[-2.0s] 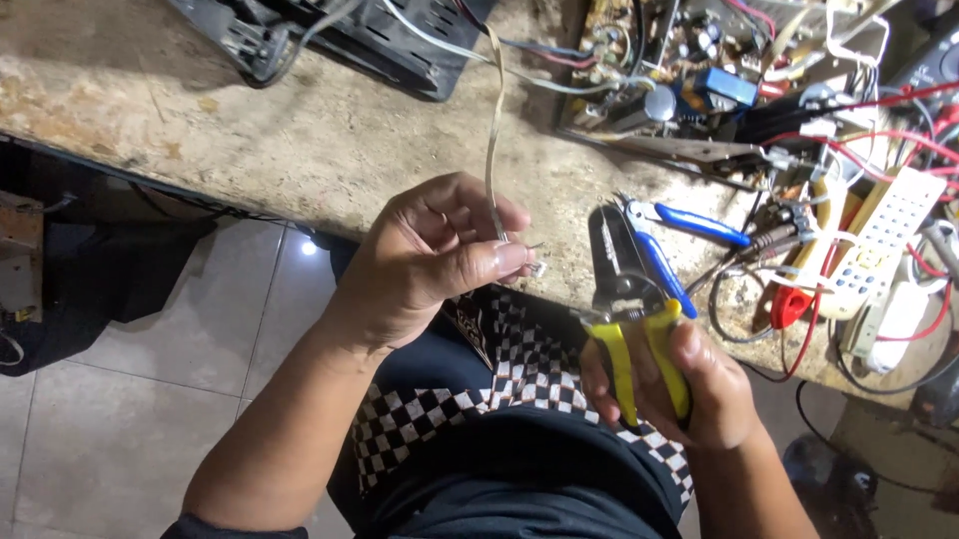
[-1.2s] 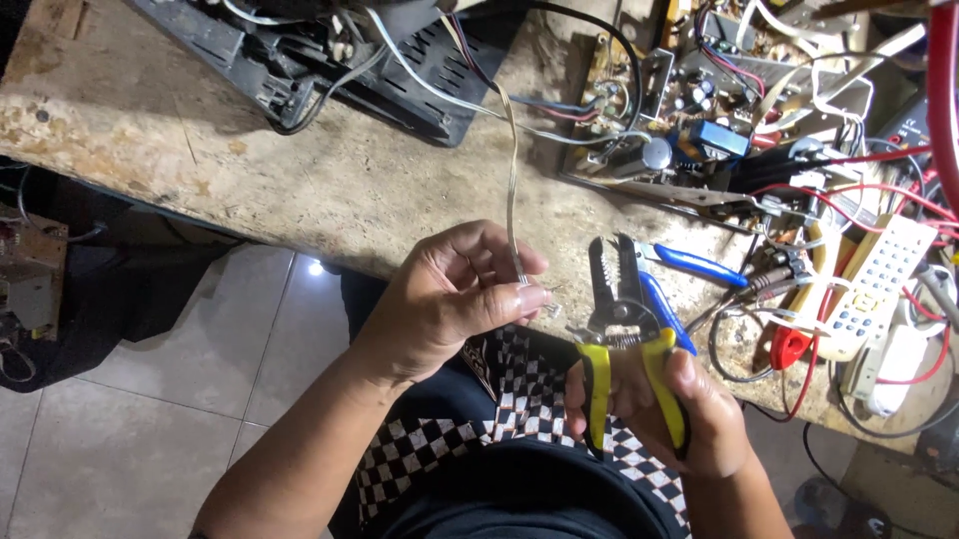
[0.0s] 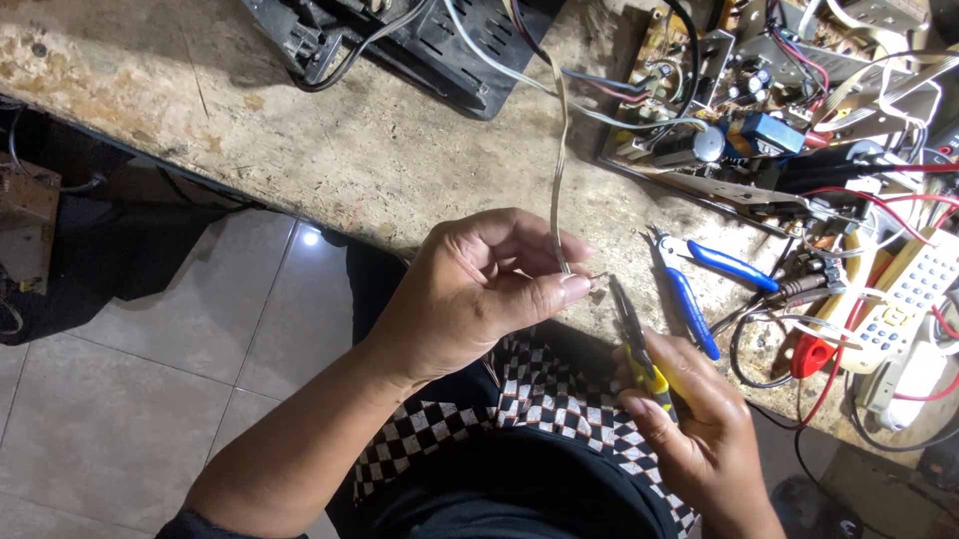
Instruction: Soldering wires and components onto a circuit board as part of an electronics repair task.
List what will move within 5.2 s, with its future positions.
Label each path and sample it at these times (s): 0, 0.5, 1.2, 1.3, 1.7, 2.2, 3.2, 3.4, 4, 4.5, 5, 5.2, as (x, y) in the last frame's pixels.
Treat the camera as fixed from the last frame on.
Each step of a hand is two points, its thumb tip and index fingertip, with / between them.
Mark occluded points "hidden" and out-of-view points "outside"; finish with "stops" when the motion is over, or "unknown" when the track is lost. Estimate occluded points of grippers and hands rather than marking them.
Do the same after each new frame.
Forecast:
yellow-handled wire stripper: (640, 356) (642, 375) (652, 357) (653, 357) (656, 351) (648, 346) (640, 344) (640, 345) (639, 342) (641, 344) (660, 355) (677, 360)
left hand: (577, 294)/(581, 264) (577, 283)/(578, 269) (583, 277)/(578, 257) (589, 278)/(585, 257) (592, 274)/(588, 261) (585, 275)/(580, 267) (575, 275)/(571, 265) stops
right hand: (628, 400)/(632, 335) (624, 417)/(674, 324) (621, 406)/(698, 327) (621, 406)/(700, 327) (626, 402)/(696, 325) (618, 400)/(690, 326) (615, 393)/(686, 322) (613, 393)/(684, 321) (612, 392)/(684, 320) (622, 387)/(678, 322) (629, 407)/(706, 318) (652, 413)/(719, 327)

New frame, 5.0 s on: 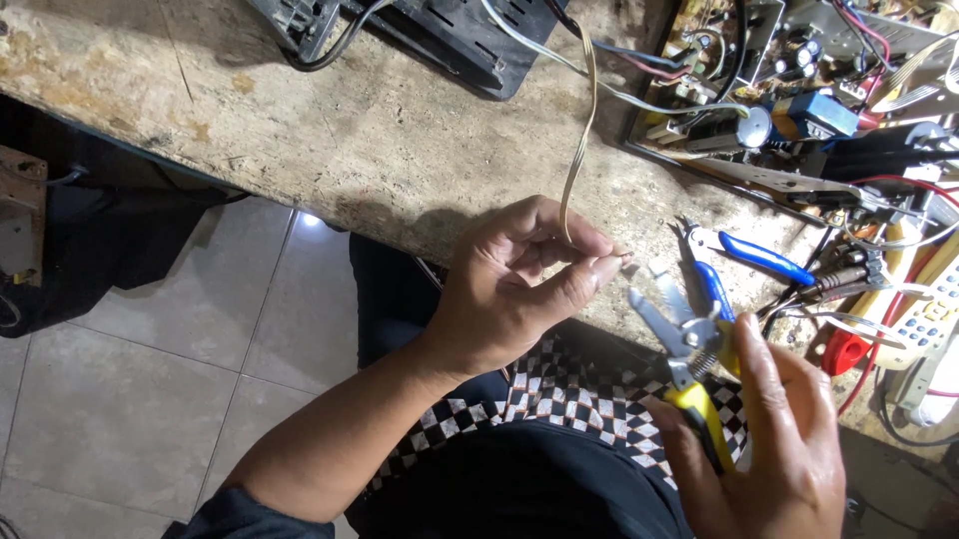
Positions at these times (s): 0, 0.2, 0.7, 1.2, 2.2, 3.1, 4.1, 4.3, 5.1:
yellow-handled wire stripper: (697, 359) (715, 364) (741, 373) outside outside hidden hidden hidden hidden
beige ribbon cable with white connector: (577, 157) (578, 154) (601, 157) (598, 214) (612, 166) (605, 153) (614, 149) (616, 153) (608, 158)
left hand: (605, 273)/(597, 256) (606, 275)/(595, 261) (607, 281)/(599, 264) (603, 274)/(613, 239) (628, 261)/(630, 257) (616, 264)/(617, 250) (649, 262)/(645, 252) (647, 274)/(654, 259) (650, 273)/(642, 260)
right hand: (656, 409)/(743, 316) (681, 416)/(756, 325) (705, 421)/(774, 327) (937, 439)/outside (634, 282)/(670, 231) (629, 277)/(636, 252) (631, 283)/(642, 257) (629, 286)/(642, 259) (644, 277)/(646, 261)

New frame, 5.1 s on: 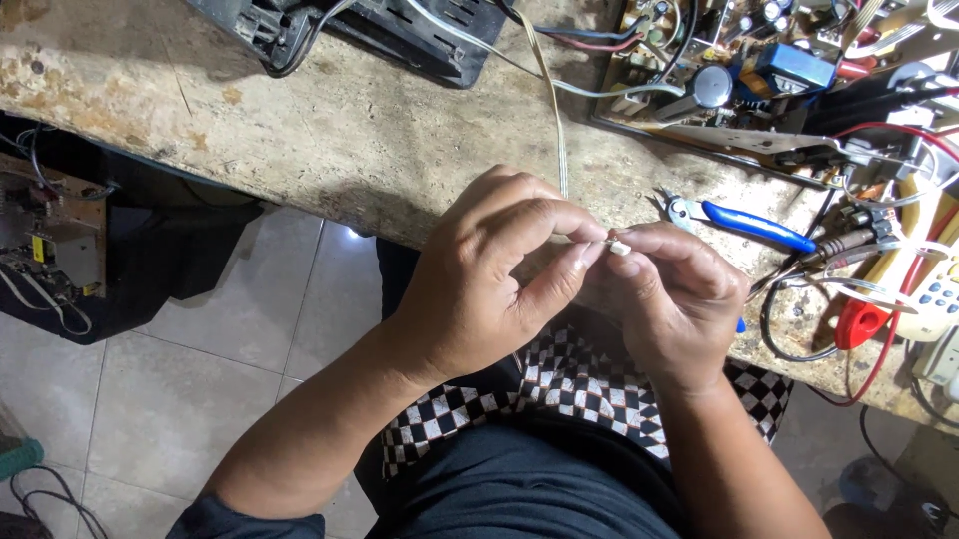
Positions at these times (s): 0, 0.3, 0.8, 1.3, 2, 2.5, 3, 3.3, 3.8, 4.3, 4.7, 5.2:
beige ribbon cable with white connector: (562, 142) (558, 139) (572, 140) (576, 143) (578, 140) (584, 144) (583, 140) (582, 142) (572, 137) stops
left hand: (594, 250)/(591, 238) (592, 244)/(587, 234) (600, 252)/(602, 227) (595, 251)/(593, 242) (597, 255)/(597, 224) (600, 259)/(606, 222) (593, 260)/(607, 242) (581, 263)/(601, 244) (597, 262)/(605, 226) (599, 263)/(612, 238) (589, 260)/(601, 238) (592, 250)/(593, 235)
right hand: (619, 259)/(622, 243) (629, 252)/(620, 241) (621, 266)/(621, 240) (618, 268)/(620, 239) (616, 265)/(618, 236) (620, 270)/(624, 237) (618, 272)/(633, 232) (616, 264)/(627, 249) (626, 260)/(623, 250) (643, 259)/(632, 251) (614, 264)/(638, 213) (613, 261)/(626, 238)

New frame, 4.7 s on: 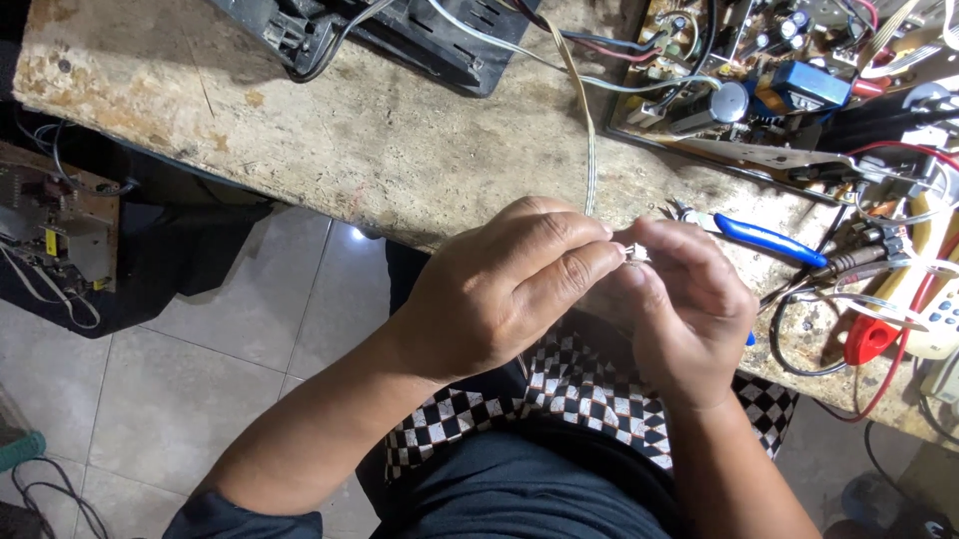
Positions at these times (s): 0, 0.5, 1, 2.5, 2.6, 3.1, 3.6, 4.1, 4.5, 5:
left hand: (605, 269)/(616, 247) (608, 259)/(609, 244) (613, 262)/(607, 245) (629, 277)/(609, 262) (627, 272)/(615, 255) (599, 271)/(607, 252) (608, 242)/(596, 248) (607, 239)/(594, 250) (606, 236)/(593, 249) (605, 240)/(605, 232)
right hand: (625, 273)/(651, 223) (624, 270)/(638, 247) (627, 273)/(640, 250) (629, 264)/(641, 238) (627, 261)/(637, 236) (615, 260)/(626, 236) (621, 268)/(638, 244) (625, 258)/(638, 240) (630, 250)/(638, 236) (622, 252)/(632, 232)

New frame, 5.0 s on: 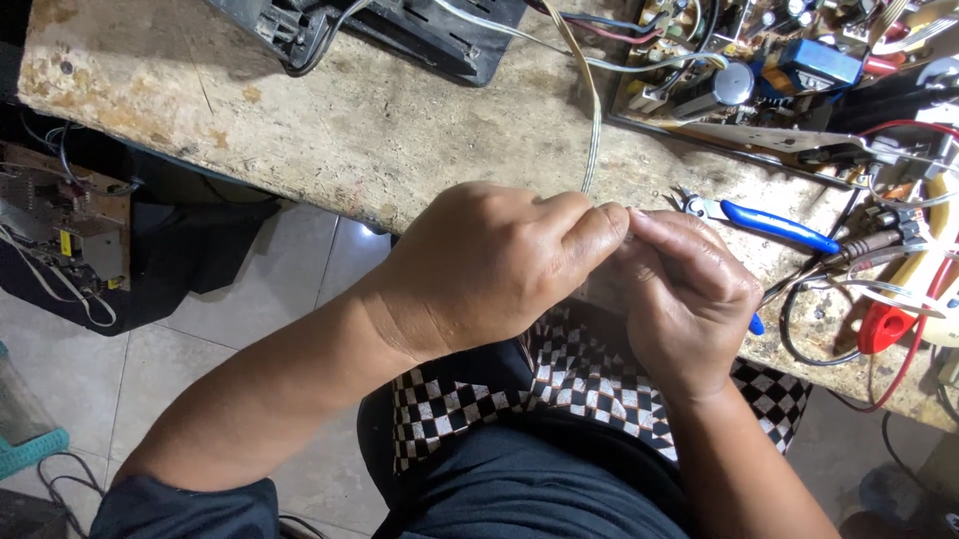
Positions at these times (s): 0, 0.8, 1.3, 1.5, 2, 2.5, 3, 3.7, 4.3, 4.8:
beige ribbon cable with white connector: (596, 127) (588, 116) (548, 52) (539, 41) (548, 38) (554, 29) (551, 33) (532, 32) (548, 39) (555, 74)
left hand: (602, 227)/(601, 219) (619, 247)/(618, 218) (578, 190)/(606, 112) (585, 161)/(604, 119) (591, 130)/(624, 121) (602, 115)/(630, 106) (597, 135)/(622, 92) (578, 157)/(588, 115) (585, 166)/(581, 113) (578, 197)/(595, 186)
right hand: (622, 240)/(632, 219) (648, 260)/(649, 230) (629, 192)/(603, 178) (608, 167)/(592, 154) (614, 163)/(636, 154) (641, 108)/(663, 125) (628, 154)/(636, 145) (635, 163)/(613, 169) (647, 170)/(634, 160) (630, 199)/(625, 193)

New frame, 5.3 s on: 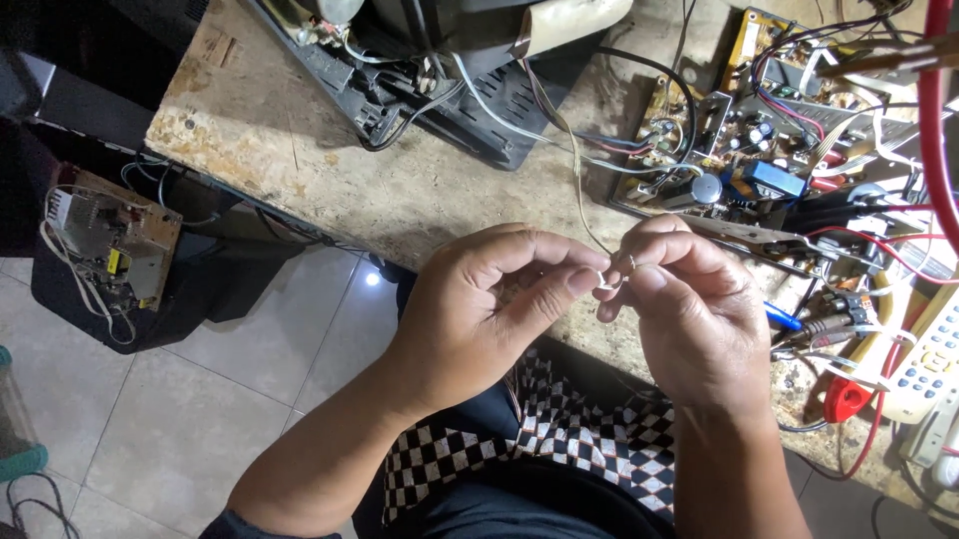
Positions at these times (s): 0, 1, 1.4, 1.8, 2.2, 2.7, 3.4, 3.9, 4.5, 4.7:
beige ribbon cable with white connector: (577, 180) (581, 190) (595, 190) (598, 191) (591, 193) stops
right hand: (640, 275)/(625, 270) (611, 286)/(612, 282) (621, 281)/(628, 281) (607, 281)/(618, 282) (610, 296)/(610, 289) (607, 299)/(608, 301) (616, 294)/(610, 293) (605, 288)/(608, 290) stops

